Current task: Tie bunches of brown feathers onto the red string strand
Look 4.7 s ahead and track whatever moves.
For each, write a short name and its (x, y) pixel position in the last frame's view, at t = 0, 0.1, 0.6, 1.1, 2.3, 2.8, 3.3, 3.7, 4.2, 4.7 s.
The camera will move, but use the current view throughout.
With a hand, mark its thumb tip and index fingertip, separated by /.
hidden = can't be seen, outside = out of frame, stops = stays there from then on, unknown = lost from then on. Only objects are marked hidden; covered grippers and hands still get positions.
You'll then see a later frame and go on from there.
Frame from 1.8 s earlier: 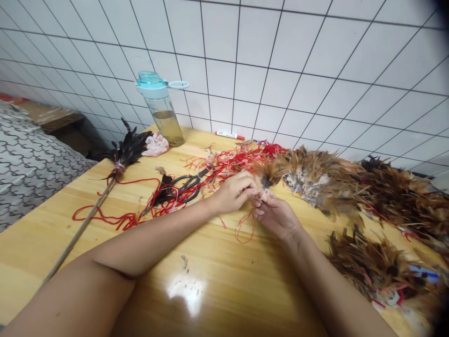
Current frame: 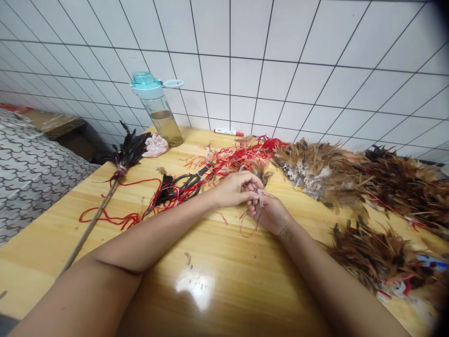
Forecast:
small bunch of brown feathers: (260, 180) (261, 180) (259, 177) (262, 175) (260, 174) (252, 182) (252, 183) (255, 182) stops
thin red string strand: (248, 221) (248, 221) (247, 221) (247, 220) (247, 221) (255, 192) (255, 194) stops
left hand: (257, 196)/(262, 189) (257, 197)/(262, 189) (259, 196)/(261, 192) (260, 184)/(258, 185) (259, 184)/(259, 184) (256, 188)/(254, 189) (253, 192)/(259, 191) (255, 188)/(255, 187) (255, 188)/(252, 186) (259, 188)/(254, 188)
right hand: (250, 190)/(253, 193) (251, 189)/(252, 191) (250, 192)/(251, 191) (257, 182)/(259, 196) (260, 181)/(260, 195) (257, 188)/(257, 185) (254, 193)/(253, 193) stops

